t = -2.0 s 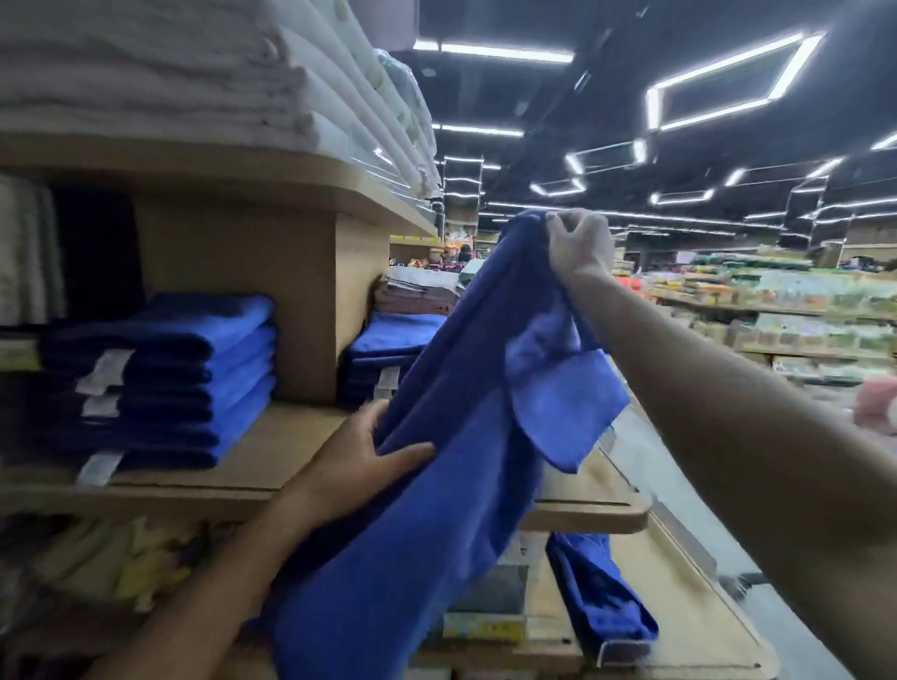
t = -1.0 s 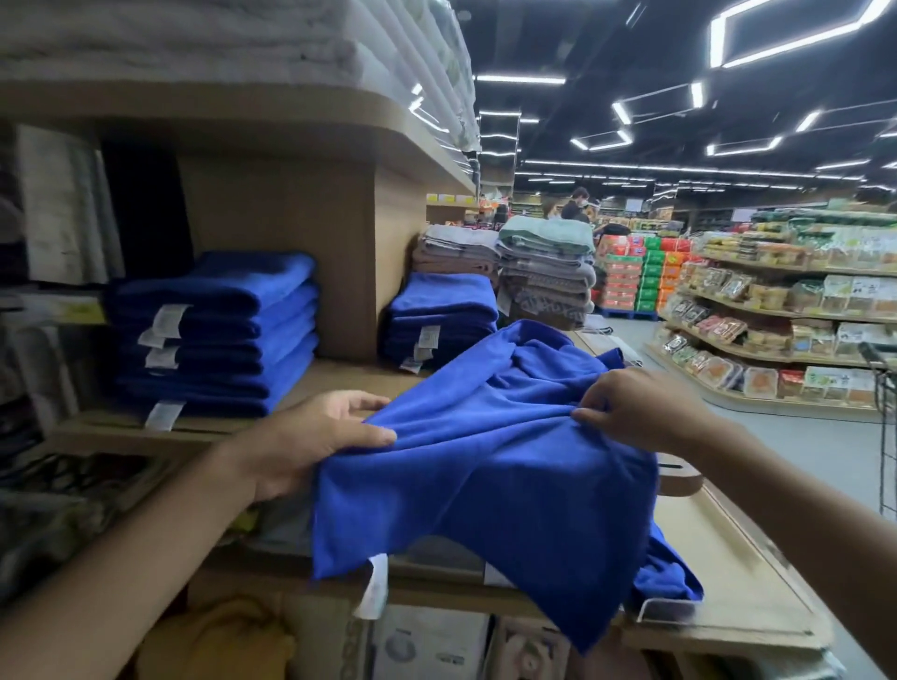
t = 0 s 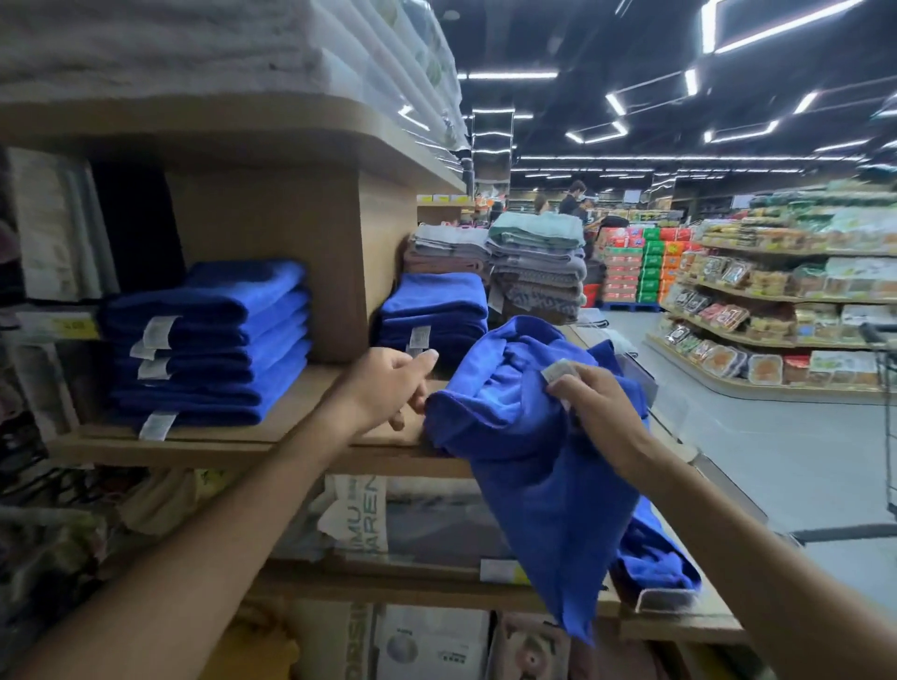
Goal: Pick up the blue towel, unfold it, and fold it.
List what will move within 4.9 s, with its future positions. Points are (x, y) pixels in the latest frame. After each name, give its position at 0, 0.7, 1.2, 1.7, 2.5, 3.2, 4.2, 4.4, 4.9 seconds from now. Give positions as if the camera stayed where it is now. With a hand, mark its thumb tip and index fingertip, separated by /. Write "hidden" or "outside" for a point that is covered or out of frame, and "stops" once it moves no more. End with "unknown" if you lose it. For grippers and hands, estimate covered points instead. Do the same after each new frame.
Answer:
blue towel: (540, 449) (507, 430) (490, 451) (486, 423) (521, 464) (528, 463) (481, 440) (484, 440) (478, 430)
left hand: (436, 351)/(422, 401) (416, 326)/(405, 329) (414, 324)/(424, 324) (436, 281)/(438, 280) (508, 358)/(494, 370) (527, 371)/(551, 368) (385, 348)/(397, 352) (386, 348)/(395, 353) (389, 347)/(402, 352)
right hand: (549, 380)/(572, 403) (534, 405)/(548, 420) (531, 419)/(544, 434) (537, 416)/(537, 422) (519, 392)/(524, 400) (549, 367)/(544, 376) (571, 436)/(570, 411) (545, 498)/(583, 497) (620, 442)/(607, 429)

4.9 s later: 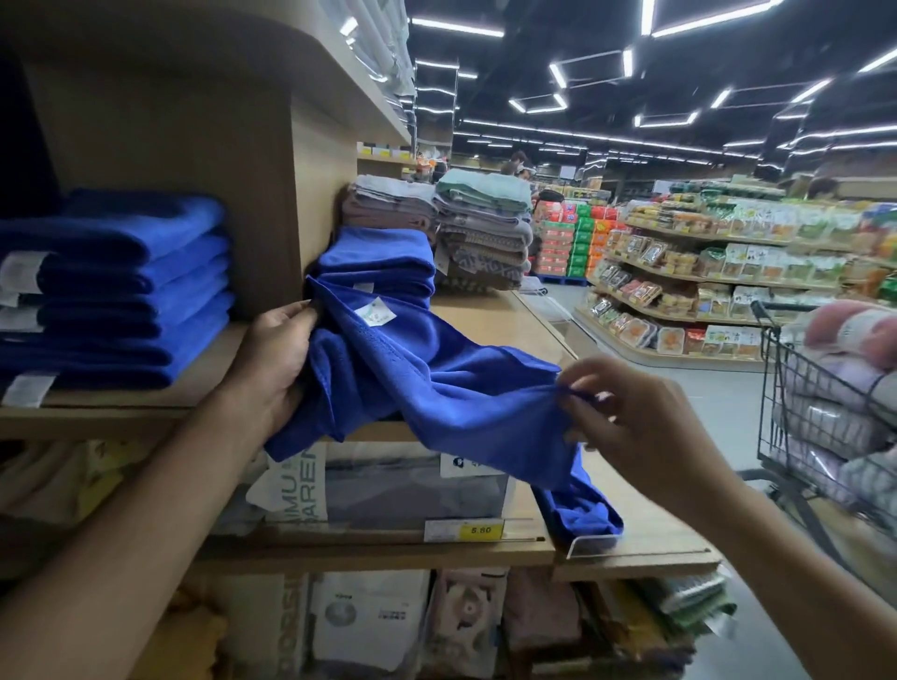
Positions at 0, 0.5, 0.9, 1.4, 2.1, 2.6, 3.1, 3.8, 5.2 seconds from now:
blue towel: (428, 393) (423, 384) (413, 371) (380, 307) (360, 387) (386, 344) (409, 365) (406, 345) (418, 392)
left hand: (329, 302)/(345, 307) (321, 305)/(336, 305) (273, 251)/(293, 243) (155, 7)/(195, 8) (46, 19)/(99, 51) (118, 96)/(162, 110) (262, 199)/(270, 211) (267, 202)/(273, 202) (363, 373)/(344, 341)
right hand: (569, 402)/(559, 390) (550, 368)/(538, 372) (557, 359)/(546, 336) (600, 234)/(586, 215) (623, 184)/(611, 170) (634, 166)/(611, 181) (547, 224)/(545, 232) (532, 230)/(529, 238) (492, 378)/(528, 368)

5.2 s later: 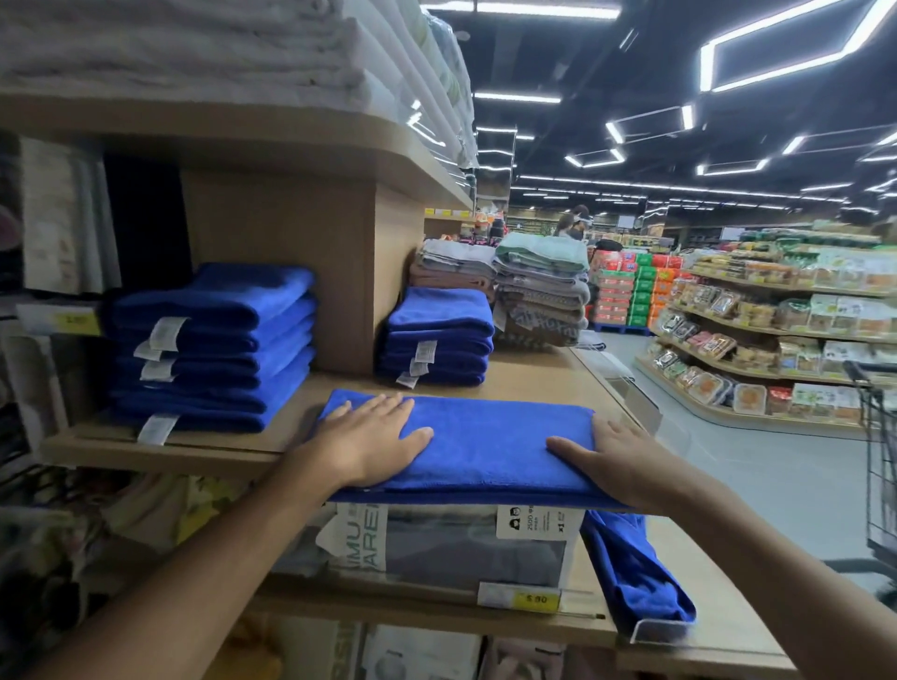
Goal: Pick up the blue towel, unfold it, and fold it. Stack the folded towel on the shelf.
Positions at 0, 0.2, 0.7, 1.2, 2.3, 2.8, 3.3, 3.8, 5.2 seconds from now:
blue towel: (476, 449) (480, 447) (487, 448) (540, 415) (453, 456) (467, 432) (466, 303) (442, 302) (440, 296)
left hand: (426, 428)/(409, 396) (433, 426)/(437, 387) (466, 435)/(457, 404) (529, 424)/(525, 419) (435, 393)/(446, 379) (434, 408)/(417, 358) (426, 339)/(434, 340) (403, 294)/(415, 299) (529, 433)/(508, 405)
right hand: (550, 440)/(586, 430) (549, 440)/(588, 424) (579, 398)/(574, 415) (541, 295)/(550, 263) (438, 421)/(453, 398) (487, 400)/(499, 383) (489, 259)/(493, 247) (464, 290)/(474, 294) (610, 538)/(611, 510)

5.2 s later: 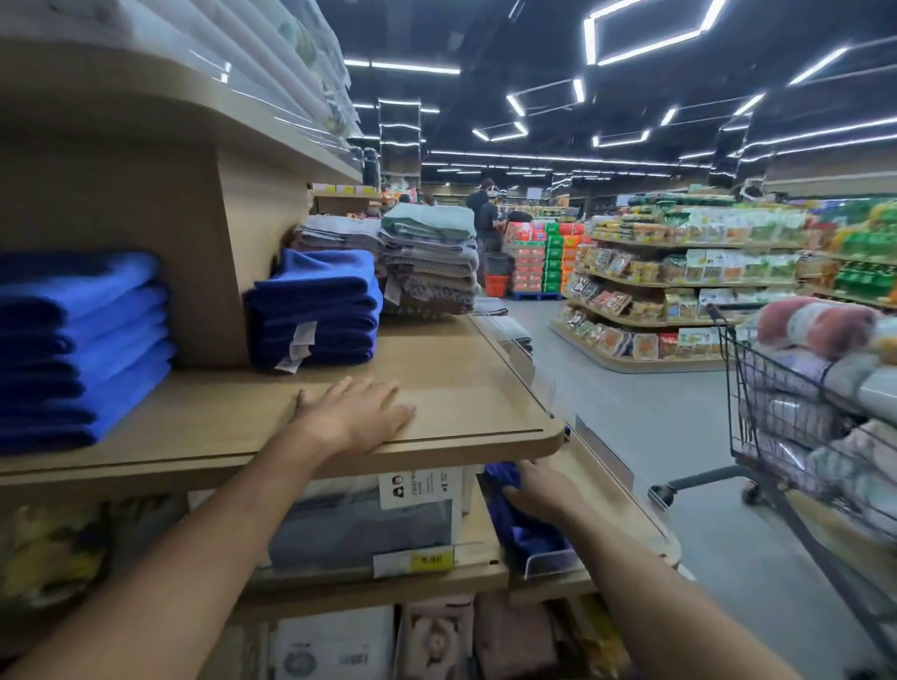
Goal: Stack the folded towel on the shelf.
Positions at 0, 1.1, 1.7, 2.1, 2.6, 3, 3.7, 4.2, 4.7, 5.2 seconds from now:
blue towel: (526, 522) (390, 229) (388, 448) (364, 440) (350, 463) (389, 437) (353, 431) (349, 430) (322, 409) (340, 445)
left hand: (410, 402)/(394, 377) (272, 316)/(342, 338) (393, 428)/(381, 400) (338, 367)/(348, 368) (317, 344)/(322, 360) (345, 357)/(340, 363) (302, 336)/(275, 370) (297, 377)/(269, 377) (266, 307)/(312, 271) (240, 398)/(253, 410)
right hand: (507, 489)/(509, 464) (447, 156)/(435, 156) (445, 344)/(424, 345) (483, 342)/(482, 312) (339, 400)/(360, 409) (378, 402)/(385, 404) (375, 390)/(391, 399) (370, 388)/(394, 402) (365, 400)/(364, 409) (376, 398)/(371, 409)

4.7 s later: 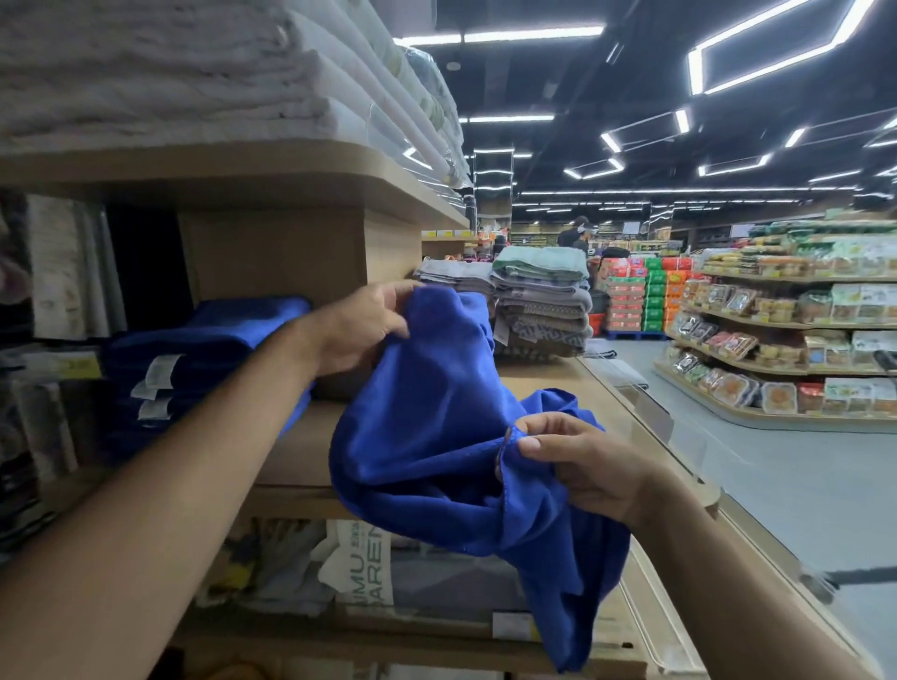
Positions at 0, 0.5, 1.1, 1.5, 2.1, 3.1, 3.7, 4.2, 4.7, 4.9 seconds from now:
blue towel: (476, 456) (483, 489) (485, 486) (483, 480) (497, 495) (406, 382) (314, 310) (300, 327) (308, 322) (263, 345)
left hand: (404, 348)/(447, 316) (372, 431)/(382, 444) (411, 360)/(414, 361) (432, 341)/(431, 351) (491, 393)/(504, 406) (423, 63)/(441, 88) outside outside outside outside
right hand: (512, 448)/(505, 456) (515, 446)/(513, 457) (509, 445)/(509, 454) (507, 445)/(491, 452) (509, 413)/(511, 410) (460, 212)/(455, 215) (419, 236)/(416, 244) (479, 305)/(475, 325) (557, 284)/(547, 320) (488, 358)/(479, 365)

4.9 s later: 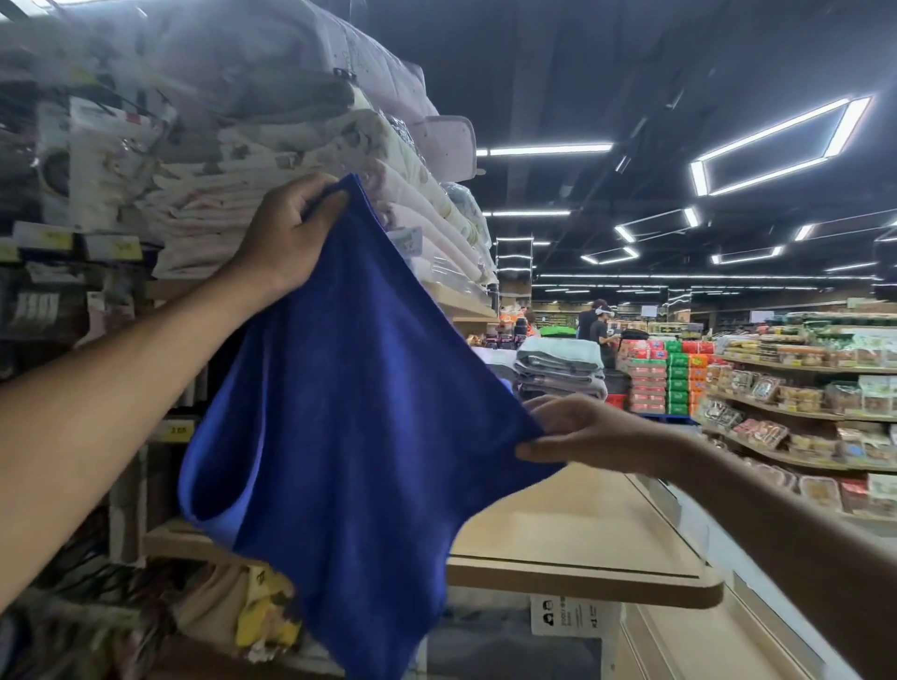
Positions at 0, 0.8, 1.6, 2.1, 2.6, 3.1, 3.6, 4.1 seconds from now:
blue towel: (357, 428) (311, 448) (309, 473) (378, 540) (458, 569) (489, 523) (510, 502) (511, 509)
left hand: (341, 192)/(356, 203) (320, 207)/(327, 224) (320, 229)/(328, 244) (272, 325)/(296, 330) (328, 398)/(348, 399) (384, 381)/(382, 391) (409, 372)/(409, 380) (407, 391)/(412, 393)
right hand: (518, 444)/(511, 448) (378, 514)/(364, 496) (375, 541)/(367, 549) (554, 423)/(534, 428) (603, 455)/(605, 463) (598, 393)/(601, 403) (596, 374)/(599, 379) (623, 407)/(619, 409)

